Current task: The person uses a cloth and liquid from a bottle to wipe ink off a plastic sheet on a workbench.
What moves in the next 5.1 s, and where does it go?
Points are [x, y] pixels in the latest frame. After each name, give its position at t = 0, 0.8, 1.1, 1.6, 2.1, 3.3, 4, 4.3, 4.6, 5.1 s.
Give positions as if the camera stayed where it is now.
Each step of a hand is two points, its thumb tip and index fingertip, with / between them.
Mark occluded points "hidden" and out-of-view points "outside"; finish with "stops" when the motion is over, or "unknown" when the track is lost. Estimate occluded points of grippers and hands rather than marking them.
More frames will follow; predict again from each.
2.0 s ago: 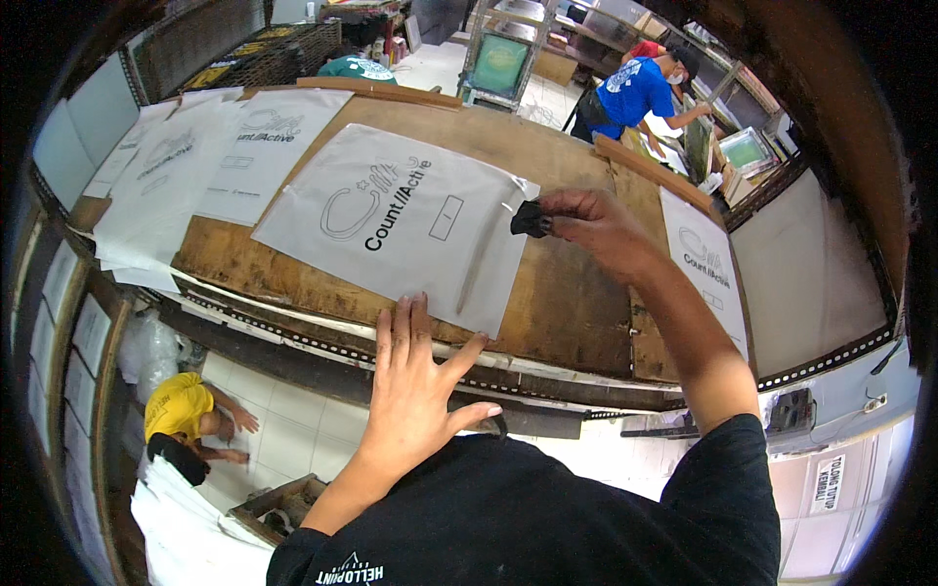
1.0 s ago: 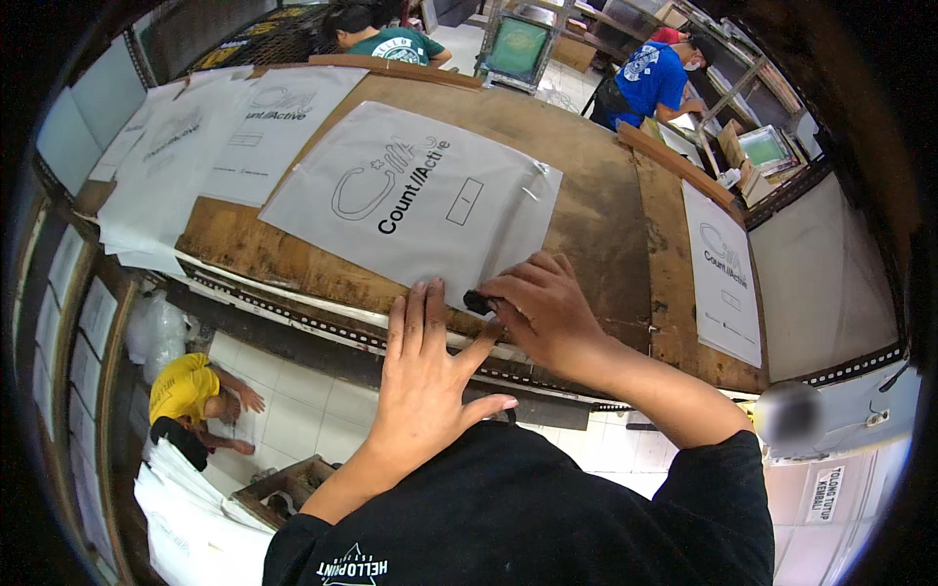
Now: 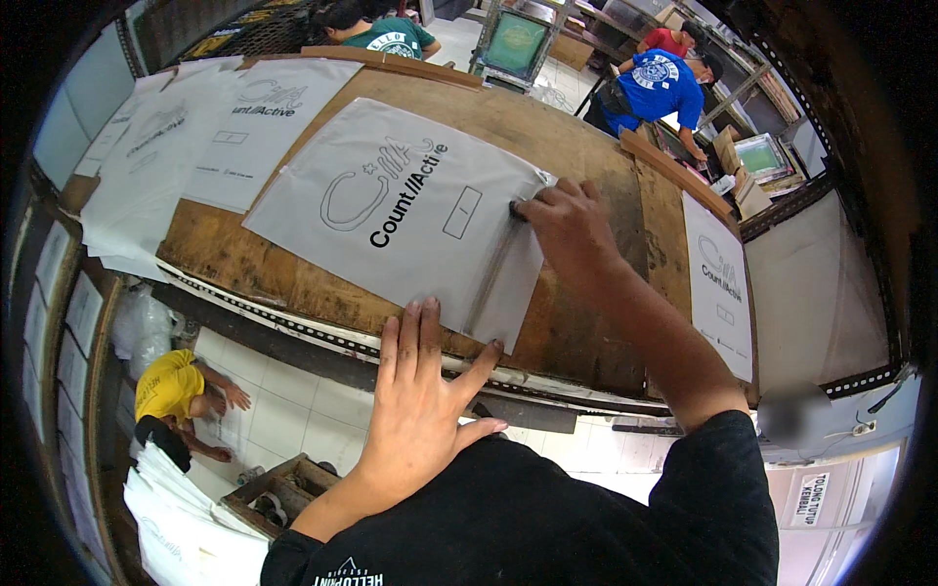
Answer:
small crumpled black rag: [517, 209] [565, 188] [570, 211] [615, 196] [531, 241] [441, 308] [442, 313] [479, 237] [517, 180] [502, 214]
left hand: [502, 424]/[495, 343] [500, 418]/[497, 339] [496, 421]/[494, 344] [494, 426]/[487, 348] [487, 419]/[470, 338] [484, 416]/[466, 348] [483, 418]/[464, 349] [482, 417]/[472, 345] stops
right hand: [541, 220]/[526, 209] [583, 188]/[573, 178] [584, 222]/[575, 208] [629, 213]/[620, 192] [550, 255]/[534, 237] [461, 317]/[450, 296] [484, 330]/[457, 314] [507, 244]/[486, 236] [534, 179]/[523, 178] [528, 219]/[509, 209]

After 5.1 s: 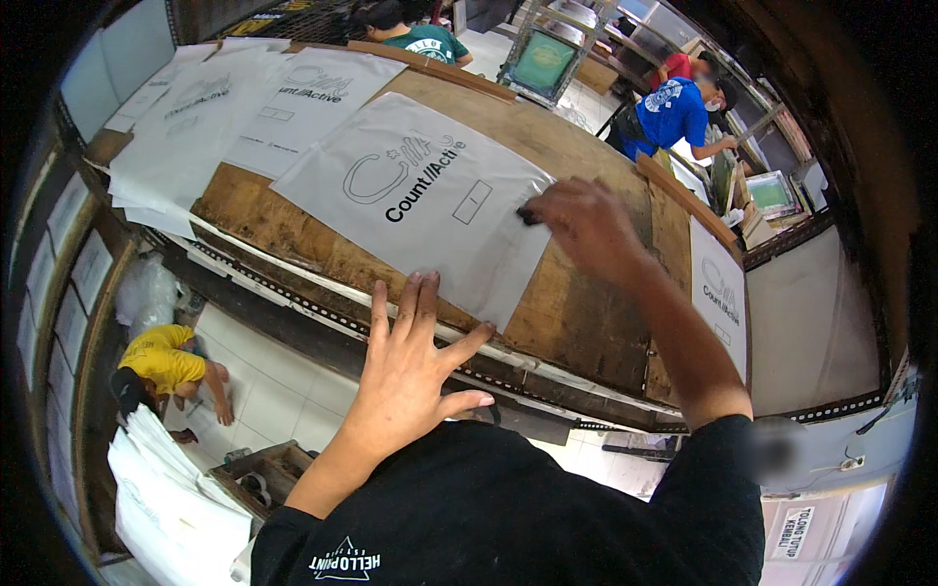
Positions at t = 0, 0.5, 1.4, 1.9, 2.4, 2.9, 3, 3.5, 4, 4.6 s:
small crumpled black rag: [526, 215] [493, 263] [576, 161] [615, 242] [499, 397] [349, 574] outside hidden hidden hidden
right hand: [549, 222]/[533, 212] [522, 290]/[500, 268] [594, 164]/[583, 154] [640, 259]/[623, 232] [515, 403]/[490, 376] [353, 573]/[339, 566] outside/[339, 585] outside [441, 569]/[427, 566] [487, 537]/[478, 536]

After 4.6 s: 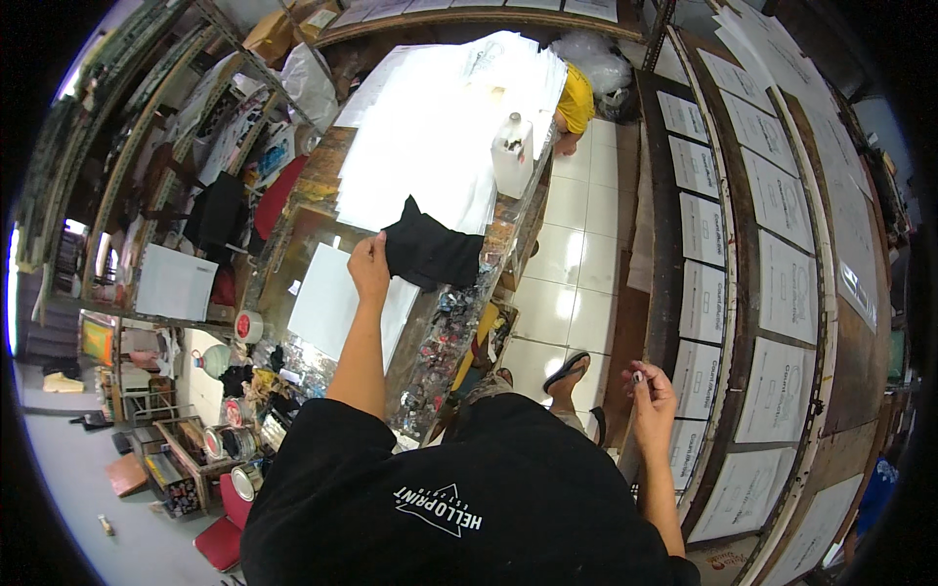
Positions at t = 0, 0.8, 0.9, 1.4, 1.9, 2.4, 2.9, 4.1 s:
flat black cloth piece: [419, 248] [421, 252] [422, 250] [418, 250] [573, 330] [680, 317] [744, 304] [755, 270]
left hand: [384, 236]/[381, 241] [401, 220]/[391, 207] [398, 218]/[389, 204] [409, 197]/[400, 189] [600, 273]/[598, 260] [702, 258]/[696, 251] [757, 270]/[750, 266] [517, 172]/[466, 166]
right hand: [636, 377]/[630, 369] [634, 392]/[629, 383] [633, 392]/[628, 384] [608, 380]/[606, 359] [585, 347]/[581, 332] [688, 344]/[684, 326] [756, 320]/[758, 303] [755, 279]/[755, 264]

